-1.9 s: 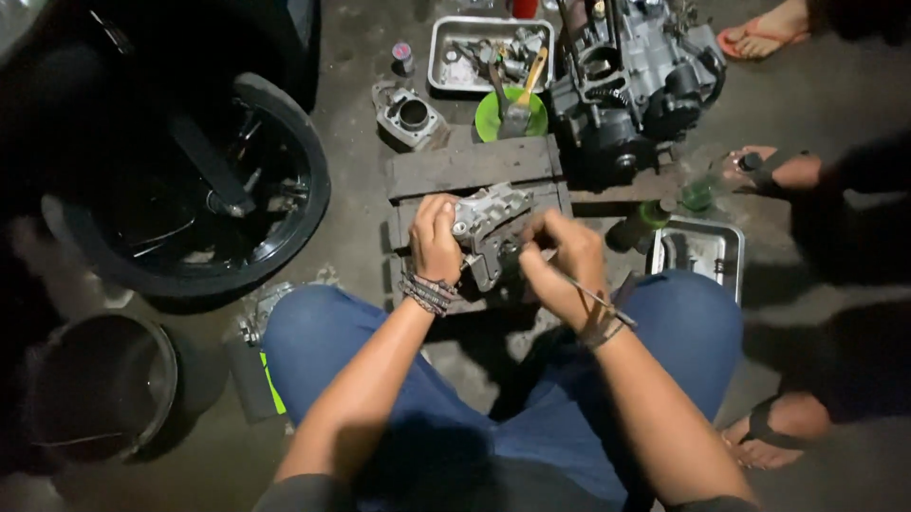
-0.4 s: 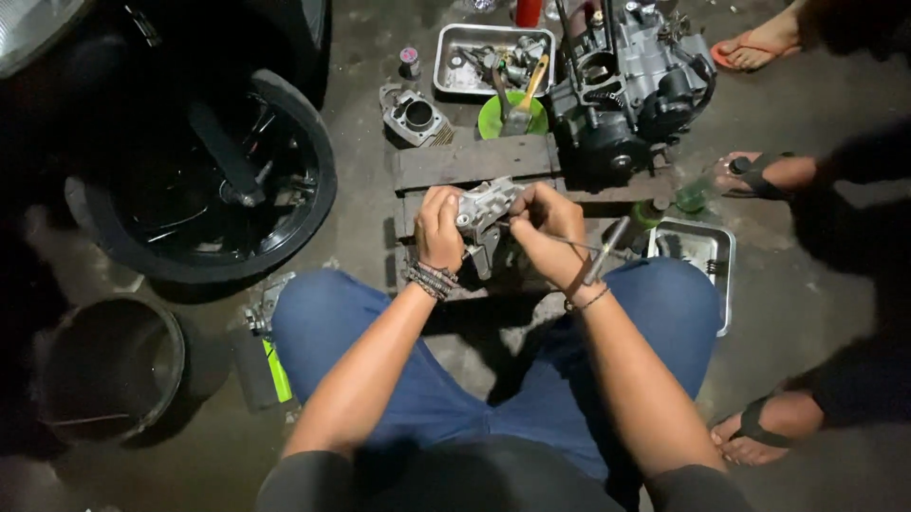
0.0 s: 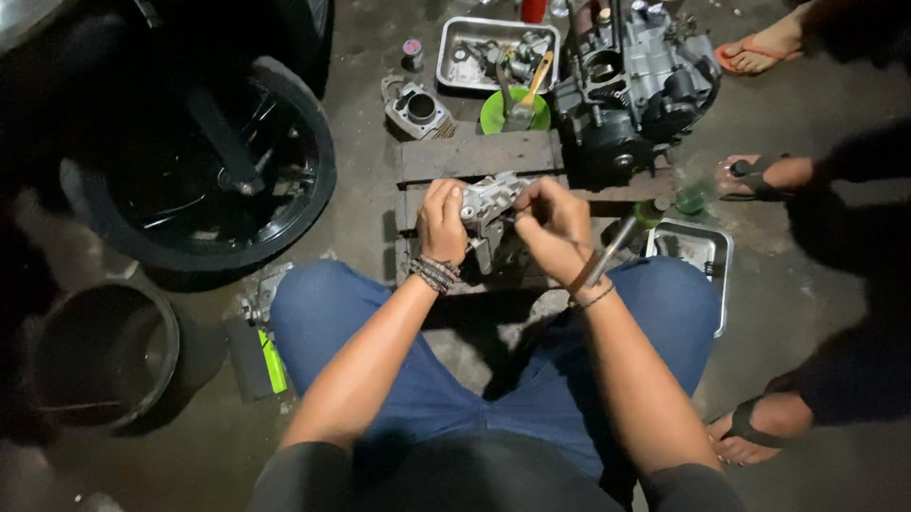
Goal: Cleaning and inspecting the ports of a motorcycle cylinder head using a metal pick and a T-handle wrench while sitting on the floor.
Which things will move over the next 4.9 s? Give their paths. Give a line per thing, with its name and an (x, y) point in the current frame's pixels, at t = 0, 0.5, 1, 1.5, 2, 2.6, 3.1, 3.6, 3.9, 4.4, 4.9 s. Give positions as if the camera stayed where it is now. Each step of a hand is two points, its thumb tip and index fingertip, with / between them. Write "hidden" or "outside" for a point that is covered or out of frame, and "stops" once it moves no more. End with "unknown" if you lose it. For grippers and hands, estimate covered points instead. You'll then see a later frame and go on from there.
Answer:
metal T-handle wrench: (572, 242) (581, 237) (570, 256) (588, 244) (575, 254) (566, 260) (568, 244) (574, 236) (588, 215) (566, 244) (551, 278)
right hand: (524, 216)/(519, 208) (541, 207)/(537, 201) (514, 225)/(512, 220) (547, 214)/(542, 205) (520, 226)/(518, 218) (525, 220)/(524, 213) (516, 221)/(513, 210) (515, 217)/(515, 208) (535, 203)/(533, 195) (517, 219)/(512, 214) (501, 240)/(493, 229)

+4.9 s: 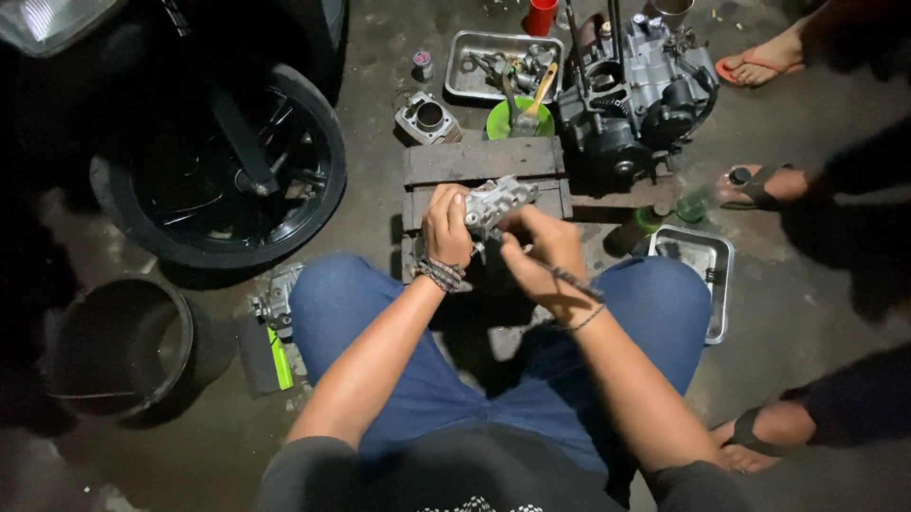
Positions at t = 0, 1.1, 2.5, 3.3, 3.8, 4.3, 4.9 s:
metal T-handle wrench: (555, 272) (571, 248) (591, 241) (596, 253) (595, 265) (586, 281) (588, 265)
right hand: (507, 234)/(499, 224) (521, 215)/(518, 209) (561, 213)/(552, 208) (546, 223)/(539, 223) (554, 228)/(543, 230) (547, 236)/(537, 239) (556, 226)/(547, 230)

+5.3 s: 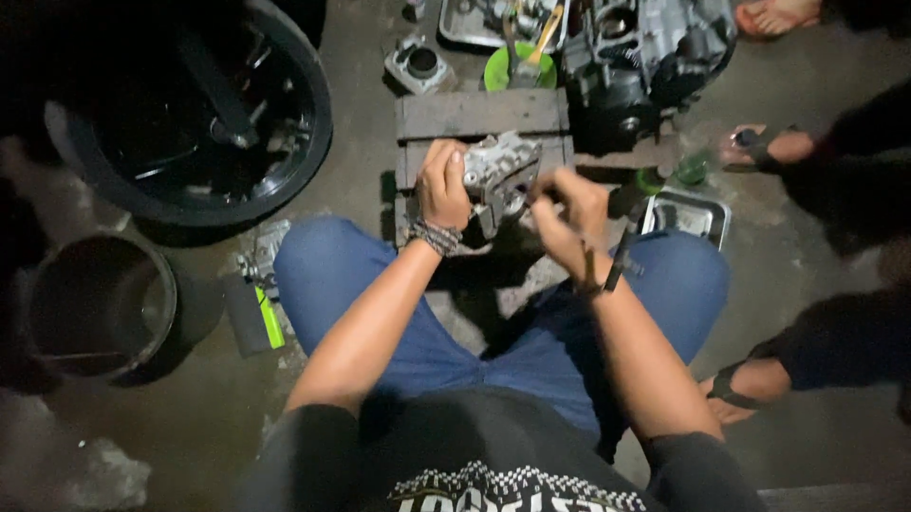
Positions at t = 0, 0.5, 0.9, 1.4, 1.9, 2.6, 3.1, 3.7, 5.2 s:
metal T-handle wrench: (589, 240) (584, 237) (587, 215) (585, 211) (591, 218) (566, 210) (572, 224) (586, 201) (576, 217)
right hand: (544, 195)/(534, 200) (542, 199)/(531, 202) (556, 179)/(547, 170) (534, 180)/(532, 169) (548, 176)/(542, 170) (518, 178)/(524, 177) (519, 188)/(526, 186) (535, 179)/(539, 179) (542, 172)/(549, 170)

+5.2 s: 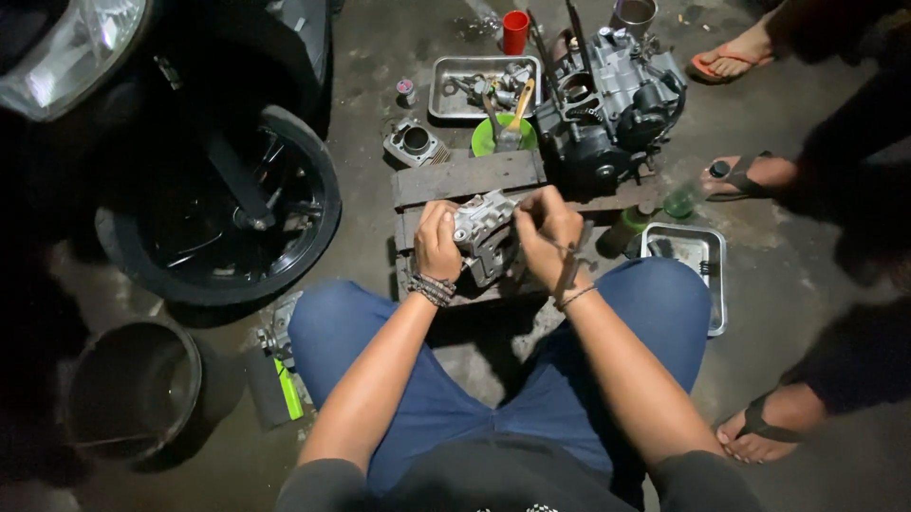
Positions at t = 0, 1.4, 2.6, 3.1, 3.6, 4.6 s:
metal T-handle wrench: (557, 247) (556, 256) (570, 266) (556, 264) (575, 260) (560, 257)
right hand: (520, 212)/(525, 209) (503, 223)/(507, 222) (527, 221)/(523, 218) (520, 227)/(515, 222) (535, 218)/(528, 212) (526, 220)/(519, 215)

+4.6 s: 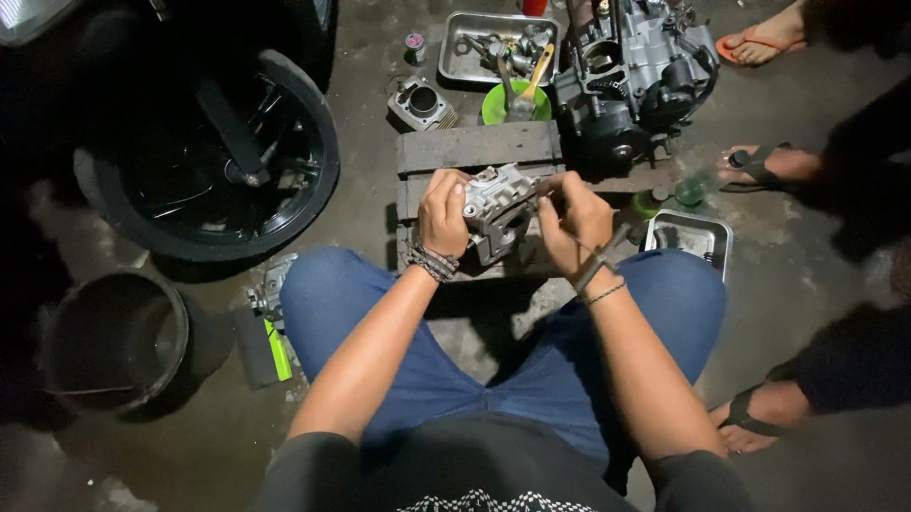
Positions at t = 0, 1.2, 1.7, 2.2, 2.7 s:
silver motorcycle cylinder head: (498, 210) (495, 206) (493, 206) (486, 202) (468, 180)
metal T-handle wrench: (579, 242) (583, 237) (588, 231) (653, 218) (602, 168)
left hand: (457, 183)/(468, 196) (451, 176)/(460, 201) (448, 177)/(464, 188) (432, 170)/(451, 179) (413, 167)/(422, 171)
right hand: (546, 200)/(540, 193) (541, 193)/(533, 188) (547, 187)/(545, 180) (620, 173)/(612, 164) (574, 180)/(571, 188)

